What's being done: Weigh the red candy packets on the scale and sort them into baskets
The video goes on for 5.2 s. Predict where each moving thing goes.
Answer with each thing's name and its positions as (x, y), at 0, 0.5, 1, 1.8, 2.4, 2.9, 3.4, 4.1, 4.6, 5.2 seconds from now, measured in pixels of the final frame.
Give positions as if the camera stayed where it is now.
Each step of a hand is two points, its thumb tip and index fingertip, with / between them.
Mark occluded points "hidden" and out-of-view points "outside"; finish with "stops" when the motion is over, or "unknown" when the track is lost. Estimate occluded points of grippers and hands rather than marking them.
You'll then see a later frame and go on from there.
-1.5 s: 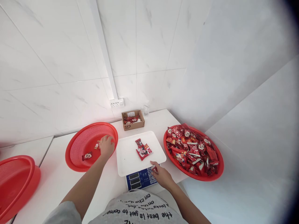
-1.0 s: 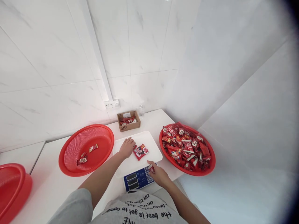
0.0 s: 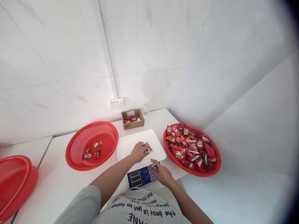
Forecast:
red and pink snack packet: (146, 149) (124, 142) (101, 148) stops
small red packet with white lettering: (155, 167) (155, 169) (152, 157) (140, 134) (136, 141) stops
yellow and red snack packet: hidden hidden hidden hidden hidden (168, 139) (148, 151) (144, 157) (138, 152) (138, 153)
left hand: (146, 151)/(148, 145) (124, 142)/(126, 137) (104, 157)/(104, 154) (137, 146)/(138, 138) (139, 153)/(138, 145) (144, 156)/(144, 152) (145, 152)/(147, 152) (143, 158)/(144, 158) (139, 160)/(140, 150) (140, 153)/(140, 145)
right hand: (154, 171)/(152, 160) (154, 171)/(152, 160) (151, 160)/(150, 149) (177, 153)/(176, 145) (172, 143)/(172, 137) (174, 138)/(172, 140) (153, 153)/(151, 155) (150, 158)/(147, 161) (159, 156)/(158, 152) (172, 142)/(172, 138)

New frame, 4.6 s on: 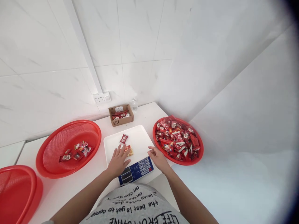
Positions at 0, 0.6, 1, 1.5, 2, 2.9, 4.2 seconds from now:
dark red square packet: hidden hidden hidden (144, 140) (135, 143) (131, 149) (131, 149)
left hand: (129, 158)/(129, 148) (129, 151)/(129, 142) (126, 153)/(126, 144) (126, 157)/(124, 148) (125, 156)/(127, 149) (132, 146)/(128, 137) (129, 151)/(127, 142)
right hand: (149, 152)/(147, 148) (161, 137)/(161, 132) (163, 135)/(160, 133) (144, 141)/(144, 141) (136, 152)/(131, 146) (148, 153)/(145, 146) (173, 141)/(171, 143)

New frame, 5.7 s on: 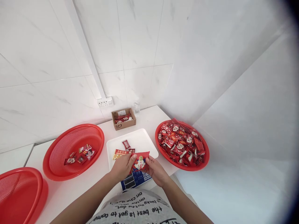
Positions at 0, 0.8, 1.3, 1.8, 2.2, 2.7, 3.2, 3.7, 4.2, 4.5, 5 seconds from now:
large red cartoon snack packet: (141, 162) (138, 157) (137, 157) (143, 149) (140, 145) (138, 141) (137, 141) (137, 142) (136, 143) (135, 144) (136, 147)
left hand: (136, 154)/(134, 164) (138, 157)/(138, 161) (137, 160)/(136, 163) (129, 162)/(128, 159) (125, 164)/(126, 152) (125, 156)/(127, 147) (132, 155)/(131, 144) (134, 156)/(134, 146) (134, 152)/(132, 143) (133, 142)/(134, 141) (132, 143)/(136, 144)
right hand: (146, 157)/(140, 156) (142, 155)/(137, 156) (141, 155)/(138, 157) (145, 149)/(144, 151) (141, 151)/(139, 142) (138, 148)/(134, 142) (135, 153)/(132, 145) (142, 144)/(144, 138) unknown

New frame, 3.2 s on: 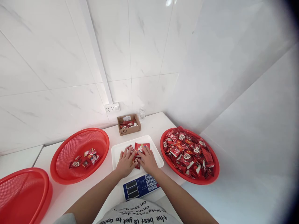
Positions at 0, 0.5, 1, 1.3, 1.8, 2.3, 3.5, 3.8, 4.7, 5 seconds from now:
large red cartoon snack packet: (142, 148) (142, 149) (141, 150) (141, 151) (142, 155) (144, 155) (142, 154) (142, 155) (142, 154) (144, 153)
left hand: (137, 162)/(136, 151) (138, 163)/(139, 152) (139, 159)/(137, 149) (138, 149)/(139, 147) (138, 150)/(141, 151) (139, 150)/(142, 151) (139, 150)/(140, 150) (137, 149)/(140, 151) (140, 152)/(143, 153) (137, 150)/(139, 153)
right hand: (139, 160)/(137, 151) (147, 151)/(149, 145) unknown

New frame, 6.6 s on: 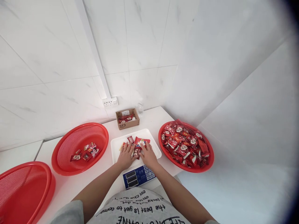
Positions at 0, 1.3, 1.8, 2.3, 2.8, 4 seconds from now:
yellow and red snack packet: (124, 147) (128, 148) (128, 152) (126, 150) (125, 148) (130, 150)
dark red square packet: (136, 153) (136, 153) (136, 153) (136, 153) (138, 152) (127, 156)
left hand: (137, 156)/(135, 144) (126, 157)/(128, 148) (127, 153)/(128, 148) (125, 148)/(125, 148) (139, 153)/(136, 150) (129, 152)/(128, 150)
right hand: (140, 153)/(141, 144) (174, 158)/(172, 154) stops

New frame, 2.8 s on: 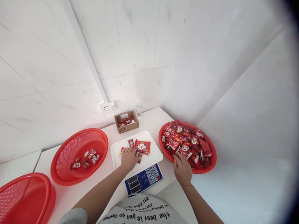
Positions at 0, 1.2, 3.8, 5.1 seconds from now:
dark red candy packet: (86, 164) (86, 164) (74, 203) (37, 215)
red and pink snack packet: (94, 158) (94, 158) (82, 211) outside
yellow and red snack packet: (125, 152) (130, 154) (133, 160) (133, 160)
dark red square packet: (138, 157) (127, 161) (144, 153) (140, 158)
red plastic mesh basket: (79, 156) (79, 156) (72, 206) outside
red plastic mesh basket: (22, 203) (22, 203) (17, 191) (82, 162)
left hand: (140, 158)/(136, 155) (130, 157)/(128, 154) (49, 191)/(48, 183) (119, 165)/(118, 161)
right hand: (175, 160)/(174, 155) (175, 160)/(173, 156) (155, 157)/(155, 150) (142, 160)/(139, 153)

